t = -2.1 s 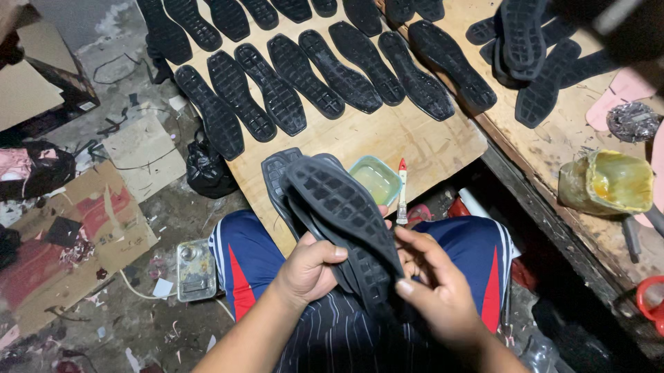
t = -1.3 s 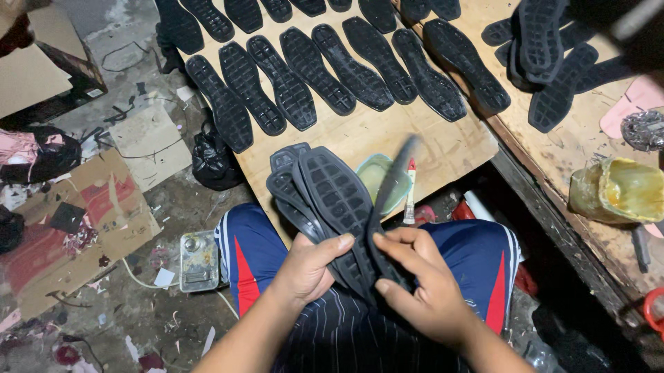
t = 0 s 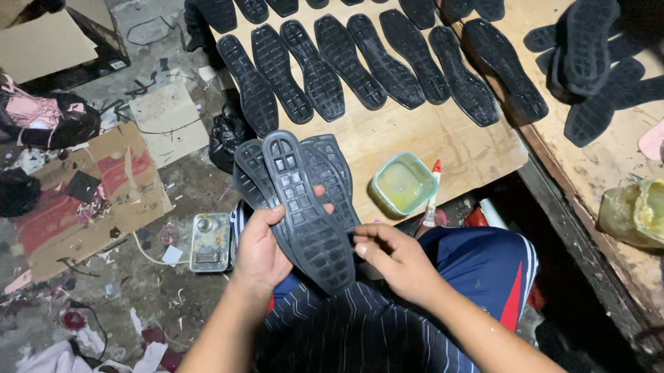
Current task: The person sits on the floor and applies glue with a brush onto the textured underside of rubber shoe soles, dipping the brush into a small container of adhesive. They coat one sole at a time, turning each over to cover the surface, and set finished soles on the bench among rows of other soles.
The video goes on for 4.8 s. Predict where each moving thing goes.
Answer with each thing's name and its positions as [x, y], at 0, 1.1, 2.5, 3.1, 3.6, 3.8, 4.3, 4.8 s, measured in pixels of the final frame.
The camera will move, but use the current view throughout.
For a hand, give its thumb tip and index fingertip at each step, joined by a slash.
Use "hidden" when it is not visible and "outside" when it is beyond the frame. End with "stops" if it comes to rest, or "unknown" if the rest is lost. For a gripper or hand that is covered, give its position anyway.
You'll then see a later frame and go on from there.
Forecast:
left hand: [279, 207]/[310, 184] [287, 205]/[298, 170] unknown
right hand: [362, 250]/[358, 234] [369, 256]/[375, 236] outside outside outside outside outside outside

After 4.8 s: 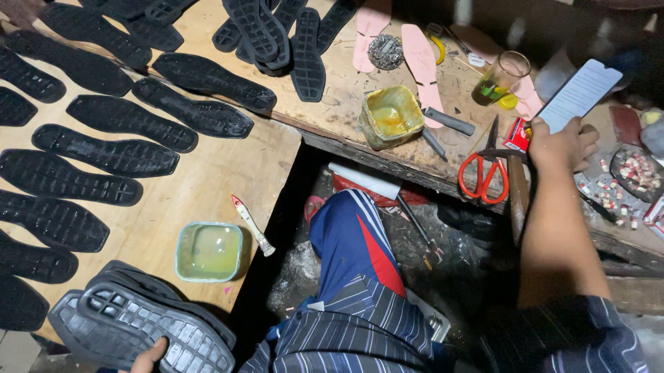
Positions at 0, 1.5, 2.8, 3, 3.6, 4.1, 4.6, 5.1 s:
right hand: [532, 113]/[580, 107] [351, 237]/[356, 240] [541, 121]/[552, 121] [538, 125]/[550, 124] [559, 142]/[559, 131] [539, 143]/[533, 129] [557, 152]/[554, 138] [559, 143]/[580, 100]

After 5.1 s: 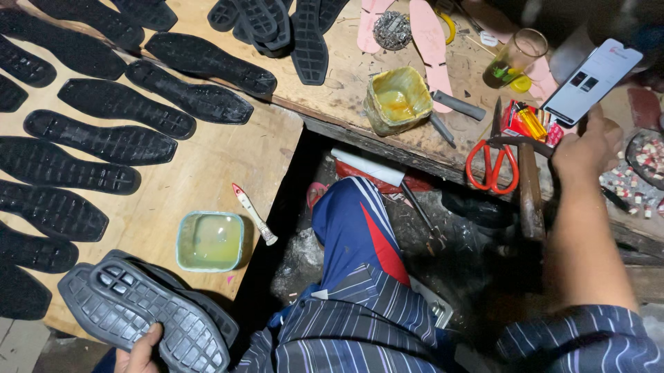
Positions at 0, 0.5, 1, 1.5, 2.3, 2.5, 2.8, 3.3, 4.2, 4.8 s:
stack of black rubber soles: [147, 312] [148, 312] [148, 313] [151, 314] [153, 314] [153, 312] [152, 312] [152, 313] [164, 310] [92, 335]
left hand: [157, 323]/[144, 293] [159, 325]/[144, 293] [157, 320]/[141, 290] [161, 322]/[149, 296] [160, 321]/[149, 293] [161, 321]/[149, 293] [161, 321]/[148, 294] [161, 322]/[151, 295] [162, 320]/[159, 301] outside/[134, 340]
right hand: [574, 129]/[599, 82] [564, 125]/[564, 110] [586, 125]/[613, 92] [566, 126]/[571, 116] [567, 139]/[563, 114] [567, 140]/[563, 110] [567, 140]/[561, 109] [583, 135]/[581, 121] [314, 216]/[314, 209] [273, 208]/[278, 198]

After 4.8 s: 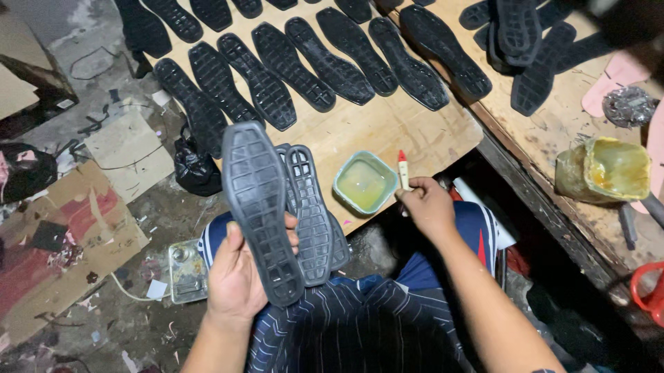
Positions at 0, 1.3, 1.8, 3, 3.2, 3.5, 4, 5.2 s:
black rubber sole: [261, 212] [251, 278] [291, 275] [314, 266] [315, 268] [313, 264] [308, 270] [318, 265]
glue brush with red-tipped handle: [404, 178] [391, 182] [434, 202] [415, 204] [404, 202] [410, 206] [393, 226] [399, 223]
left hand: [230, 223]/[279, 216] [212, 259]/[277, 210] [275, 259]/[296, 195] [293, 259]/[325, 198] [297, 259]/[327, 199] [291, 257]/[321, 196] [287, 252]/[319, 195] [291, 251]/[325, 197]
right hand: [400, 192]/[406, 187] [385, 187]/[392, 176] [438, 196]/[431, 189] [400, 199]/[404, 189] [389, 201]/[396, 192] [395, 205]/[399, 197] [384, 229]/[385, 213] [386, 226]/[387, 215]

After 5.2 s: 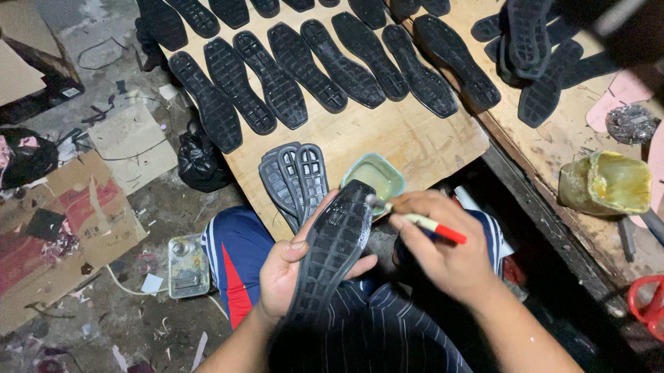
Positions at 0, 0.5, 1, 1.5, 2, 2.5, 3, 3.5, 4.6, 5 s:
black rubber sole: [327, 261] [332, 260] [292, 256] [301, 241] [332, 237] [337, 234] [340, 258] [345, 223] [329, 207] [316, 206]
glue brush with red-tipped handle: [417, 220] [415, 197] [388, 187] [424, 196] [426, 215] [435, 211] [436, 240] [443, 245] [407, 278] [418, 262]
left hand: [301, 246]/[336, 195] [312, 242]/[343, 195] [264, 243]/[294, 215] [272, 243]/[305, 205] [306, 258]/[324, 190] [310, 261]/[324, 190] [302, 289]/[339, 236] [328, 266]/[340, 195] [319, 244]/[320, 167] [305, 230]/[316, 172]
right hand: [397, 226]/[399, 214] [393, 199]/[397, 187] [379, 192]/[383, 184] [417, 196]/[416, 192] [418, 215]/[414, 203] [420, 217]/[421, 205] [434, 240]/[415, 228] [419, 250]/[416, 232] [373, 279]/[371, 265] [385, 271]/[384, 254]

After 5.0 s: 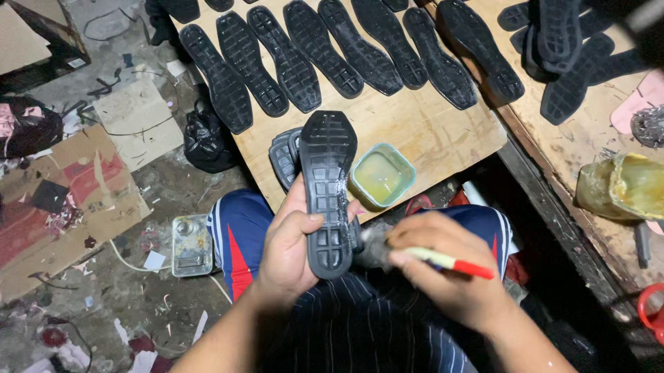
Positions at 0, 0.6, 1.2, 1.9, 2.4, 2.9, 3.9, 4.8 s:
black rubber sole: [328, 194] [293, 185] [318, 159] [332, 165] [347, 183] [356, 187] [263, 193] [358, 222]
glue brush with red-tipped handle: [431, 257] [401, 176] [411, 245] [419, 254] [407, 279] [403, 265] [398, 178] [425, 184]
left hand: [316, 217]/[329, 159] [280, 214]/[297, 160] [315, 190]/[316, 136] [321, 187]/[321, 134] [331, 193]/[345, 149] [323, 192]/[351, 155] [152, 219]/[272, 158] [307, 195]/[352, 156]
right hand: [396, 263]/[396, 246] [388, 183]/[393, 174] [396, 258]/[398, 241] [397, 262]/[400, 247] [380, 284]/[379, 271] [381, 269]/[383, 256] [388, 182]/[394, 173] [413, 190]/[414, 173]

